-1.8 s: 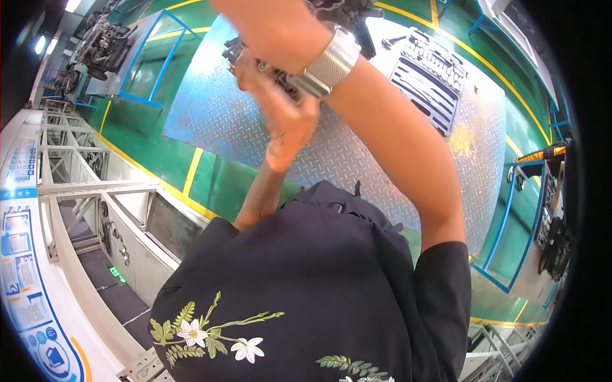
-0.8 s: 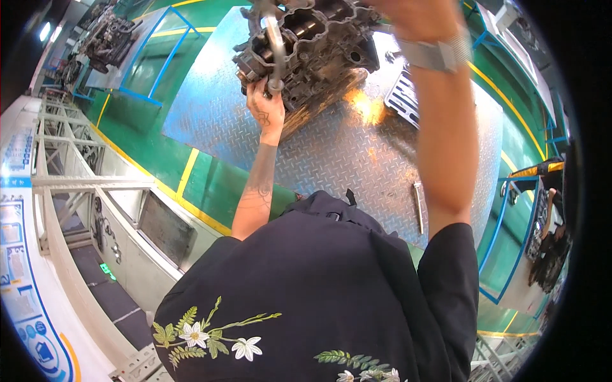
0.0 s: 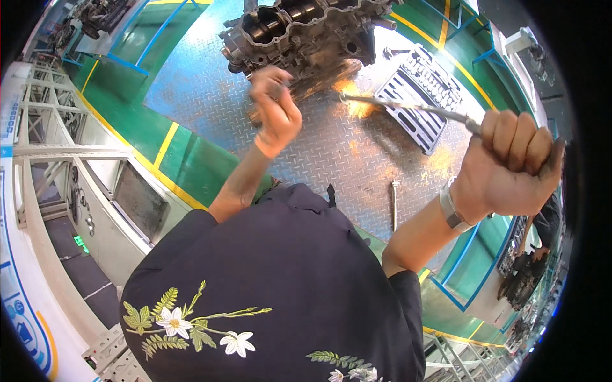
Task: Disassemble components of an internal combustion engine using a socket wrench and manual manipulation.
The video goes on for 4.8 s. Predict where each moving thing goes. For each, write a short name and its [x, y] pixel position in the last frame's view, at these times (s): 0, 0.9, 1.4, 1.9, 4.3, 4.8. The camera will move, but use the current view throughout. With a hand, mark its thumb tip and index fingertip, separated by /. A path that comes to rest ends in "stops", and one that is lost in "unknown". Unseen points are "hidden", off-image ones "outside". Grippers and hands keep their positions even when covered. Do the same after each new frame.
steel speed-handle socket wrench: [430, 110] [319, 3] outside outside hidden outside
long dark engine bolt: [279, 86] [304, 134] stops
left hand: [286, 84]/[279, 81] outside outside outside outside outside

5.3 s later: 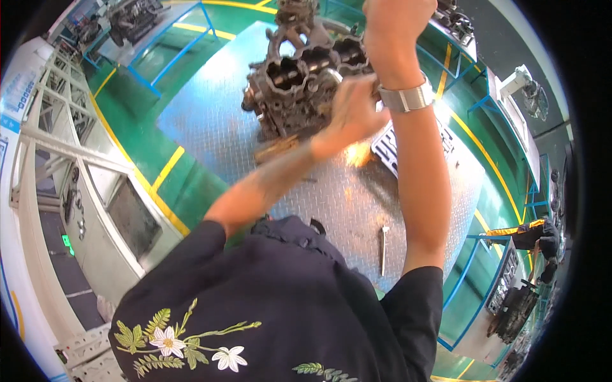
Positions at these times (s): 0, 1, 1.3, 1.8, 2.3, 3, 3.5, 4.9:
steel speed-handle socket wrench: [344, 79] [364, 232] [357, 250] [365, 234] [352, 232] [358, 229] [360, 227] [362, 223]
left hand: [379, 70]/[378, 68] [306, 84]/[306, 75] [305, 84]/[309, 78] [305, 85]/[310, 78] [310, 85]/[322, 70] [322, 86]/[320, 63] [300, 83]/[312, 77] [319, 84]/[327, 74]
right hand: outside [370, 225]/[375, 241] [376, 244]/[373, 258] [376, 234]/[375, 249] [364, 226]/[363, 241] [371, 226]/[367, 240] [371, 226]/[368, 238] [372, 218]/[368, 230]

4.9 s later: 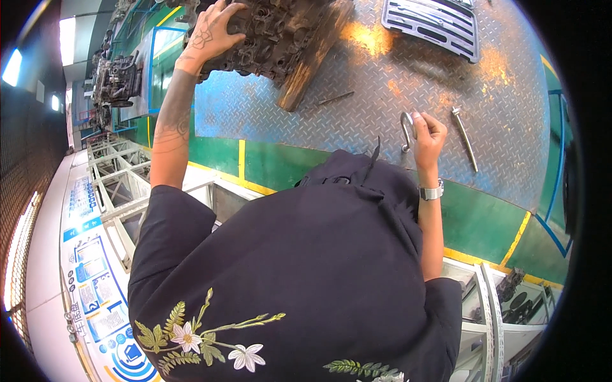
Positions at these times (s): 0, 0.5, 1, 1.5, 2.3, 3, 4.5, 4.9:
left hand: [248, 17]/[245, 3] [246, 10]/outside [242, 24]/[239, 12] [242, 17]/outside [246, 12]/outside [239, 26]/[243, 9] [258, 17]/outside [247, 21]/[243, 4]

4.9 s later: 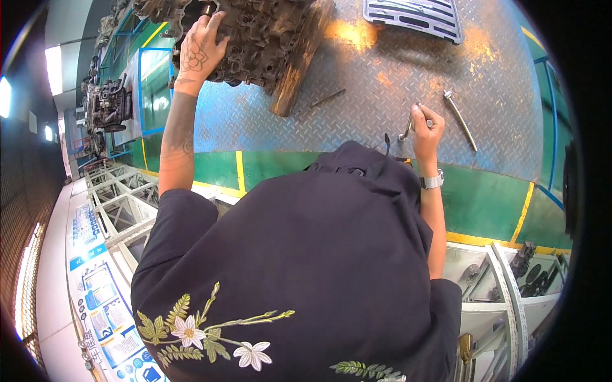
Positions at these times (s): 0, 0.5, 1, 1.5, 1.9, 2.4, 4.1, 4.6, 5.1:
steel speed-handle socket wrench: [411, 118] [412, 119] [413, 114] [406, 122] [359, 43] outside outside outside outside
long dark engine bolt: hidden hidden hidden [334, 101] [324, 108] stops
left hand: [232, 29]/[225, 12] [216, 23]/[204, 21] [143, 22]/[141, 29] [317, 96]/[317, 101] [379, 99]/[357, 48] outside outside outside outside
right hand: [413, 107]/[412, 113] [419, 104]/[418, 117] [425, 109]/[421, 111] [445, 120]/[448, 145] [467, 45]/[451, 103] unknown

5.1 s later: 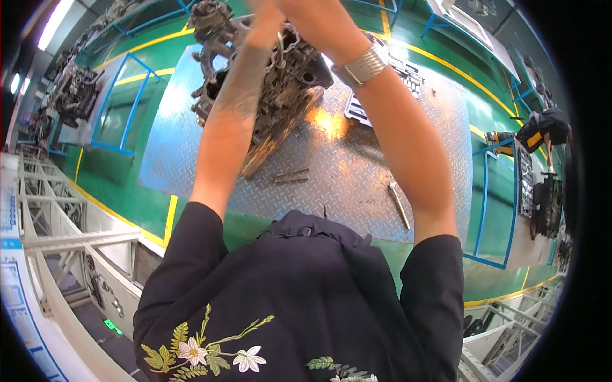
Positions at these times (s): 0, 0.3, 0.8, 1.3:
steel speed-handle socket wrench: [280, 33] [291, 7] outside [306, 27]
left hand: outside [322, 57]/[314, 64] outside/[287, 7] outside/[286, 0]

